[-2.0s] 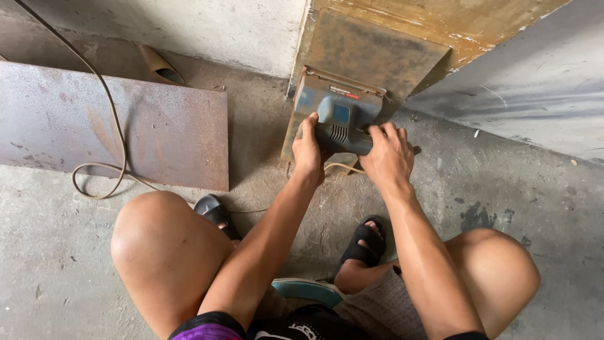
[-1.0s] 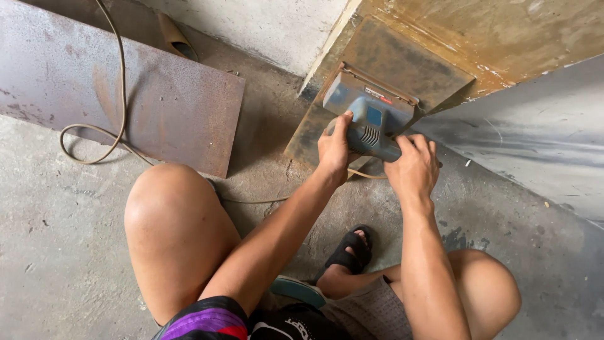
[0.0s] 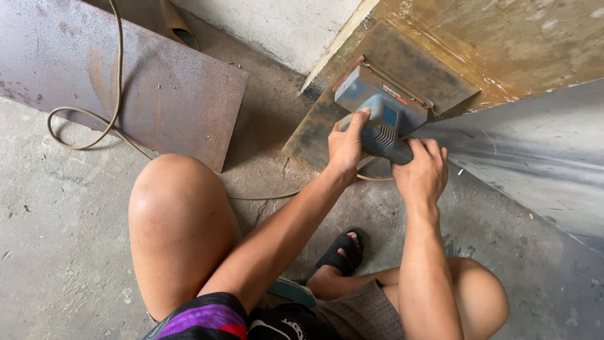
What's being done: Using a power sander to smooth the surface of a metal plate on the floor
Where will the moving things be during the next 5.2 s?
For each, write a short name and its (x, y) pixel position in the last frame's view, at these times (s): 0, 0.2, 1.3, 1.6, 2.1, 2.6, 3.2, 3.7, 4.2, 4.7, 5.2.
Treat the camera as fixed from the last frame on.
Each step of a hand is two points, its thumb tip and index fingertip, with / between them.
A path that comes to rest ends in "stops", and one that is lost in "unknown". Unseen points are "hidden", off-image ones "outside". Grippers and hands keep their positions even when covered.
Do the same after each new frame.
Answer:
blue-gray power sander: (384, 114) (386, 113) (393, 104) (394, 103) (396, 100) (401, 98) (402, 93) (403, 95) (415, 101) (412, 106) (404, 113)
left hand: (369, 107)/(358, 117) (371, 104)/(358, 115) (379, 96)/(363, 106) (379, 95)/(364, 106) (386, 89)/(368, 102) (389, 87)/(370, 101) (391, 81)/(371, 97) (393, 86)/(372, 99) (408, 92)/(388, 103) (402, 98)/(383, 109) (391, 107)/(377, 115)
right hand: (396, 156)/(406, 149) (397, 154)/(407, 148) (403, 148)/(414, 141) (405, 147)/(415, 140) (408, 145)/(419, 136) (412, 142)/(424, 132) (412, 136)/(425, 126) (412, 140)/(426, 129) (426, 144)/(438, 135) (425, 147)/(433, 138) (418, 154)/(426, 144)

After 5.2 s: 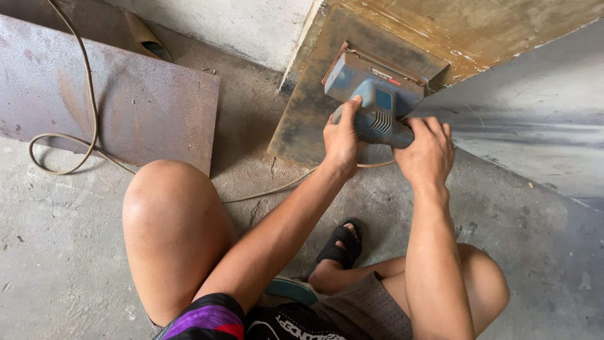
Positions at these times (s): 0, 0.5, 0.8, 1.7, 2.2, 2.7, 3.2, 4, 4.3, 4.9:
blue-gray power sander: (378, 101) (373, 106) (371, 109) (363, 118) (361, 120) (359, 130) (351, 134) (342, 138) (341, 139) (335, 144)
left hand: (362, 96)/(352, 106) (356, 101)/(349, 110) (357, 105)/(349, 112) (346, 113)/(337, 121) (346, 118)/(335, 125) (347, 127)/(336, 132) (337, 130)/(328, 139) (328, 133)/(318, 144) (326, 135)/(316, 145) (320, 141)/(311, 151)
right hand: (399, 140)/(405, 129) (393, 145)/(400, 135) (390, 148)/(397, 139) (381, 155)/(387, 149) (380, 159)/(384, 153) (375, 169)/(380, 161) (367, 174)/(373, 164) (360, 176)/(364, 167) (359, 177)/(361, 168) (355, 181)/(357, 173)

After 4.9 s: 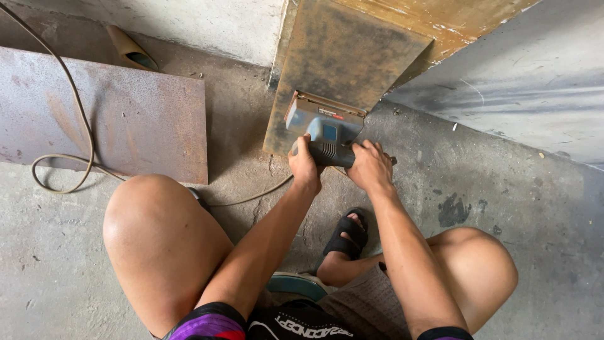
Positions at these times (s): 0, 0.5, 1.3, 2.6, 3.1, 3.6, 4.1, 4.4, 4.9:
blue-gray power sander: (327, 131) (326, 134) (325, 139) (318, 151) (310, 154) (305, 149) (306, 147) (309, 145) (308, 139)
left hand: (310, 130)/(303, 141) (309, 134)/(303, 145) (310, 139)/(303, 149) (300, 152)/(294, 164) (292, 152)/(288, 164) (285, 149)/(282, 161) (286, 143)/(285, 154) (290, 140)/(287, 151) (289, 135)/(287, 148)
right hand: (352, 167)/(353, 159) (351, 170)/(352, 162) (348, 175)/(350, 166) (343, 181)/(342, 175) (337, 182)/(334, 177) (332, 179)/(330, 172) (333, 177)/(332, 170) (336, 176)/(334, 170) (337, 170)/(335, 163)

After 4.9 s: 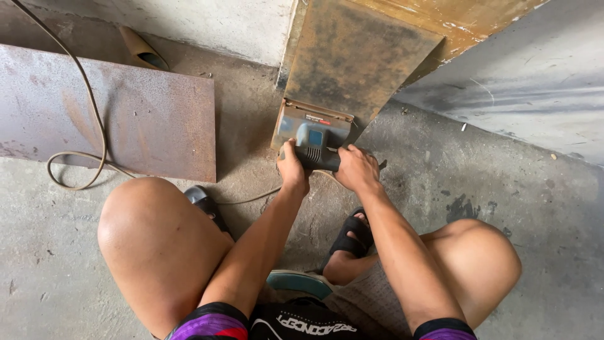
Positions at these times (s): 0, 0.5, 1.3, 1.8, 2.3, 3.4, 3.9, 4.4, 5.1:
blue-gray power sander: (315, 137) (315, 134) (319, 129) (319, 125) (320, 120) (329, 104) (330, 92) (357, 73) (380, 133)
left hand: (296, 132)/(294, 146) (293, 129)/(291, 143) (295, 125)/(293, 140) (294, 121)/(291, 135) (295, 115)/(293, 132) (301, 98)/(298, 116) (299, 84)/(298, 104) (337, 59)/(313, 80) (395, 156)/(362, 146)
right hand: (343, 168)/(342, 161) (343, 167)/(342, 160) (345, 165)/(344, 155) (346, 163)/(345, 150) (349, 158)/(346, 147) (354, 143)/(355, 130) (359, 132)/(361, 116) (382, 119)/(385, 110) (339, 165)/(400, 125)

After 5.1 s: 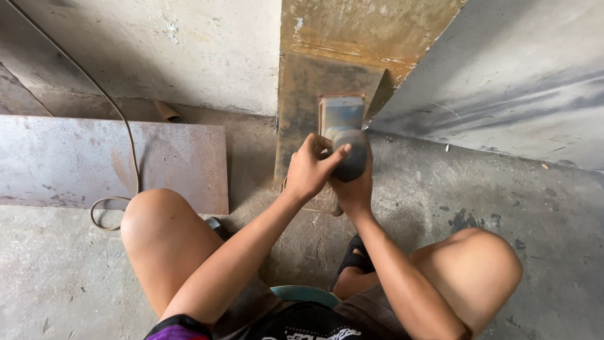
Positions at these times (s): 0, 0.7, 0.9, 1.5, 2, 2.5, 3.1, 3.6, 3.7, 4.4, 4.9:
blue-gray power sander: (343, 137) (355, 122) (364, 116) (307, 109) (355, 108) (310, 121) (323, 110) (333, 123) (338, 117) (309, 106) (286, 125)
left hand: (353, 148)/(332, 149) (239, 136)/(222, 113) (231, 144)/(212, 121) (240, 148)/(219, 123) (243, 158)/(222, 131) (243, 156)/(222, 133) (242, 160)/(222, 134) (240, 162)/(218, 136) (240, 164)/(218, 137) (239, 169)/(221, 140) (245, 169)/(227, 138)
right hand: (317, 165)/(361, 133) (338, 141)/(370, 131) (342, 135)/(377, 126) (288, 135)/(323, 114) (333, 129)/(366, 122) (294, 148)/(328, 125) (297, 134)/(337, 123) (310, 144)/(348, 140) (317, 137)/(353, 133) (284, 122)/(326, 109) (263, 147)/(302, 120)

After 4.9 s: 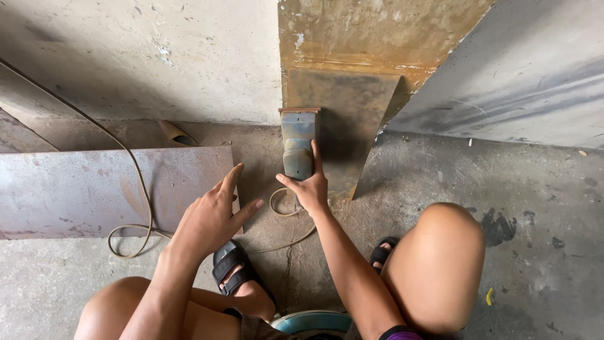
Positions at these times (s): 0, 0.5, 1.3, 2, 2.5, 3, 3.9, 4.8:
blue-gray power sander: (299, 144) (310, 131) (309, 139) (326, 135) (352, 128) (350, 132) (336, 141) (314, 140)
left hand: (259, 205)/(238, 169) (258, 205)/(237, 168) (265, 205)/(244, 167) (262, 206)/(241, 170) (266, 209)/(240, 170) (269, 210)/(246, 170) (282, 209)/(258, 169) (285, 208)/(263, 166)
right hand: (277, 172)/(315, 137) (279, 156)/(324, 126) (282, 168)/(322, 134) (297, 159)/(337, 129) (326, 149)/(359, 137) (332, 148)/(355, 141) (315, 158)/(339, 150) (288, 167)/(329, 137)

